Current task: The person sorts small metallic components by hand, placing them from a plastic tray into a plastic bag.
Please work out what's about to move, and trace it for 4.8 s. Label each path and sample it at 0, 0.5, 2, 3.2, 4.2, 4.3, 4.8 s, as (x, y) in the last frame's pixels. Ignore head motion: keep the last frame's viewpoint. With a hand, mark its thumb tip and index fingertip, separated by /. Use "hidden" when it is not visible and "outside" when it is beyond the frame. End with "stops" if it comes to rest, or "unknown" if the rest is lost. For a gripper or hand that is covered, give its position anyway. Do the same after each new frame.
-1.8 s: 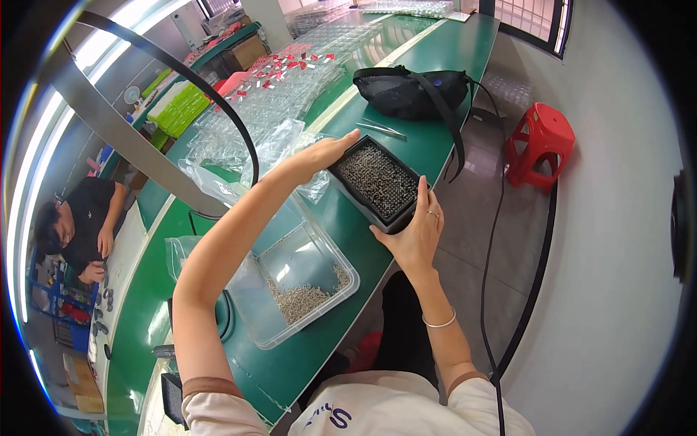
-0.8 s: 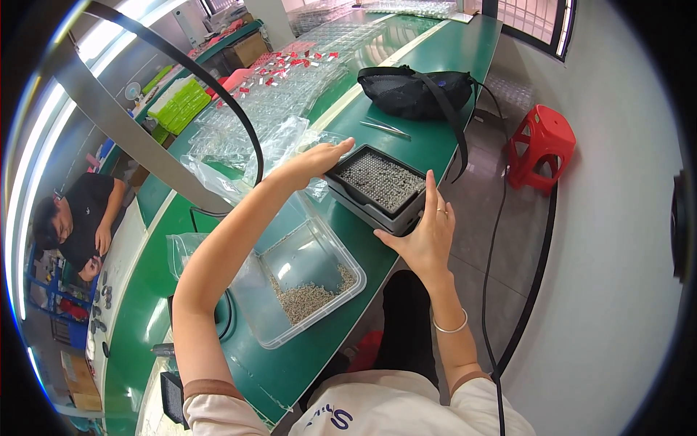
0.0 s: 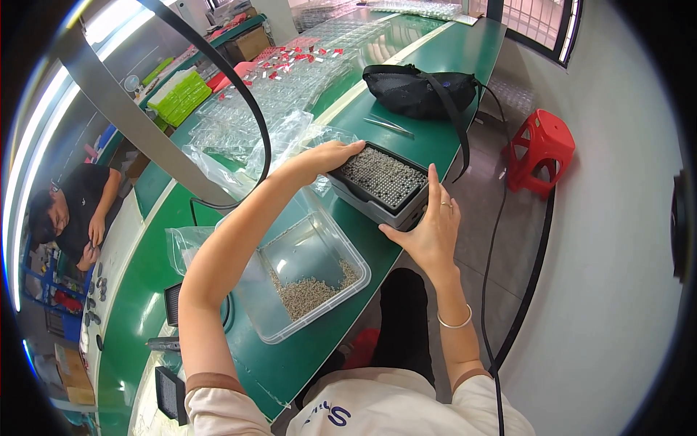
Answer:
left hand: (368, 142)/(357, 159) (372, 146)/(361, 159) (363, 132)/(349, 145) (361, 137)/(344, 143) (365, 146)/(343, 148) (365, 155)/(343, 148) (370, 164)/(373, 157)
right hand: (386, 228)/(436, 166) (384, 239)/(438, 178) (383, 226)/(440, 180) (380, 225)/(428, 171) (379, 227)/(430, 171) (378, 226)/(430, 170) (382, 218)/(434, 163)

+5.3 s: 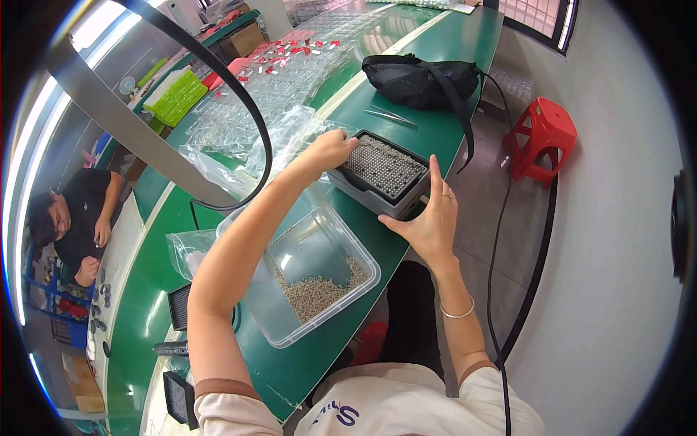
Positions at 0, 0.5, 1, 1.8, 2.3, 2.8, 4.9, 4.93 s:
black perforated screw tray: (383, 168) (374, 170) (376, 169) (376, 169) (378, 169) (375, 166) (254, 227) (254, 226)
grey shaker base: (375, 196) (366, 203) (354, 202) stops
left hand: (357, 139)/(349, 143) (339, 148)/(340, 142) (344, 149)/(343, 141) (349, 148)/(343, 143) (351, 146)/(345, 142) (349, 147)/(344, 142) (223, 196)/(229, 190) (222, 195)/(228, 190)
right hand: (385, 216)/(437, 157) (373, 225)/(426, 166) (403, 200)/(444, 155) (417, 194)/(437, 154) (419, 194)/(440, 152) (374, 200)/(431, 142) (287, 283)/(276, 187) (285, 281)/(275, 185)

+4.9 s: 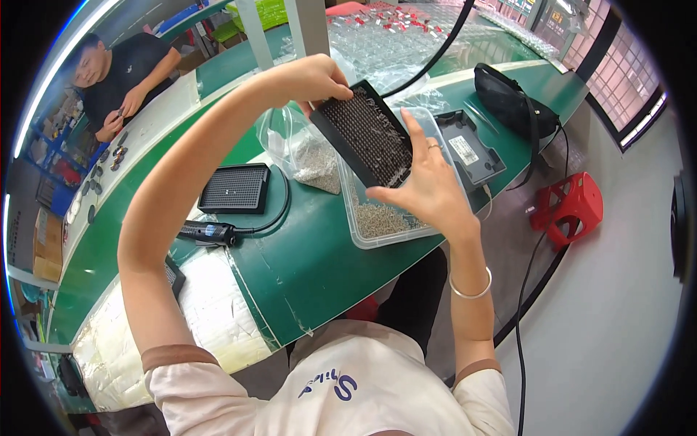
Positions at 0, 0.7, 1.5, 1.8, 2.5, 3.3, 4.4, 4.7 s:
black perforated screw tray: (366, 136) (365, 129) (232, 151) (207, 150) (241, 147) (238, 160) (241, 140) (243, 143)
left hand: (349, 95)/(346, 97) (328, 106)/(327, 110) (204, 146)/(209, 151) (180, 148)/(188, 155) (212, 139)/(215, 146) (205, 161)/(204, 158) (216, 125)/(215, 133) (216, 126)/(217, 126)
right hand: (373, 196)/(409, 113) (391, 172)/(402, 84) (273, 170)/(252, 88) (239, 172)/(219, 96) (283, 175)/(253, 112) (287, 177)/(245, 113) (285, 173)/(265, 112) (309, 156)/(287, 126)

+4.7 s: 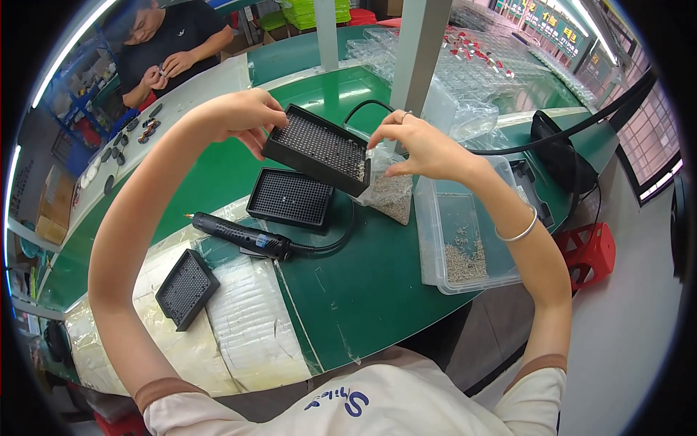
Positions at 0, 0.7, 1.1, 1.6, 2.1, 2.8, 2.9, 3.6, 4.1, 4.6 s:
black perforated screw tray: (318, 149) (306, 152) (310, 153) (316, 156) (245, 163) (140, 264) (141, 268) (177, 260) stops
clear zip bag of screws: (386, 187) (381, 184) (383, 183) (384, 187) (368, 177) (375, 174) stops
left hand: (287, 122)/(283, 121) (291, 108)/(278, 117) (298, 107)/(285, 114) (306, 110)/(295, 116) (203, 154)/(208, 142) (123, 283)/(128, 281) (123, 287)/(127, 284) (230, 162)/(241, 135) (442, 233)/(453, 214) (439, 243)/(451, 227)
right hand: (387, 179)/(368, 142) (380, 169)/(381, 163) (378, 174)/(379, 166) (379, 175)/(381, 169) (389, 165)/(387, 158) (391, 156)/(377, 140) (410, 146)/(393, 128) (519, 264)/(535, 228) (524, 268)/(522, 235) (527, 272)/(522, 237)

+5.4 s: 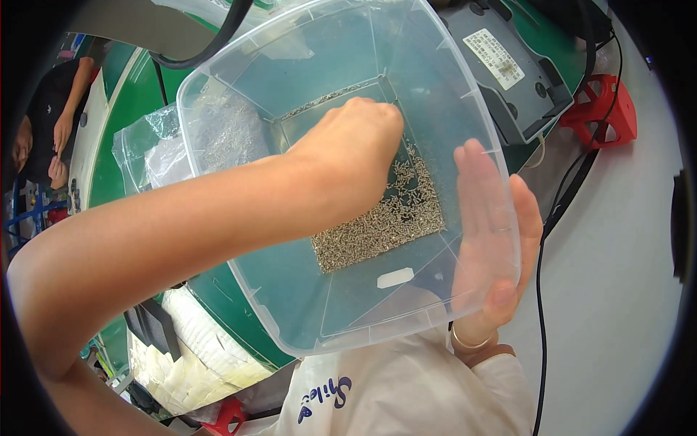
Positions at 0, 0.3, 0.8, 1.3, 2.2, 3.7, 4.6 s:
clear plastic tub: (351, 178) (352, 176) (355, 173) (356, 170) (354, 180) (331, 224) (331, 224)
handful of small screws: hidden hidden hidden hidden (416, 170) (442, 256) (442, 251)
left hand: (361, 181)/(374, 148) (363, 181)/(380, 147) (379, 188)/(396, 165) (405, 200)/(404, 169) (409, 173)/(402, 165) (394, 151)/(480, 112) (235, 151)/(266, 127)
right hand: (507, 311)/(507, 164) (508, 333)/(515, 168) (503, 341)/(513, 171) (501, 336)/(512, 173) (477, 342)/(506, 187) (513, 154)/(409, 63) (535, 156)/(378, 52)

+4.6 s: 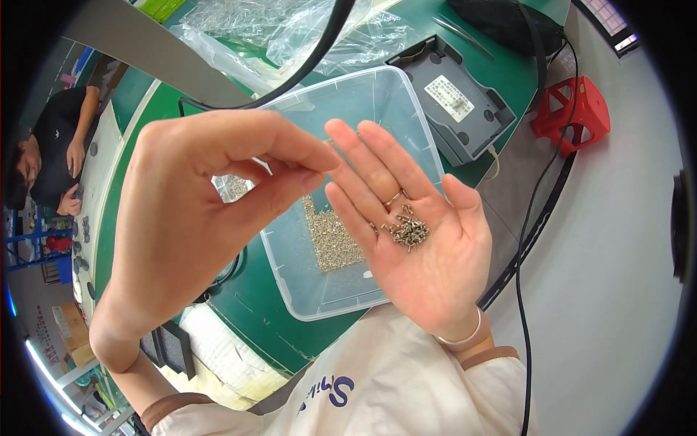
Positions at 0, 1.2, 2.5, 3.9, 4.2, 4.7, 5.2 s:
handful of small screws: (408, 230) (407, 236) (404, 233) (408, 243) (409, 245) (413, 255) hidden
left hand: (298, 178)/(316, 167) (356, 235)/(371, 224) (342, 273)/(417, 243) (252, 245)/(270, 229) (344, 253)/(367, 229) (387, 240)/(409, 219) (363, 258)/(396, 230)
right hand: (455, 168)/(363, 121) (453, 177)/(355, 132) (456, 175)/(353, 126) (460, 176)/(367, 122) (462, 176)/(363, 123) (455, 176)/(359, 127) (453, 177)/(371, 137)

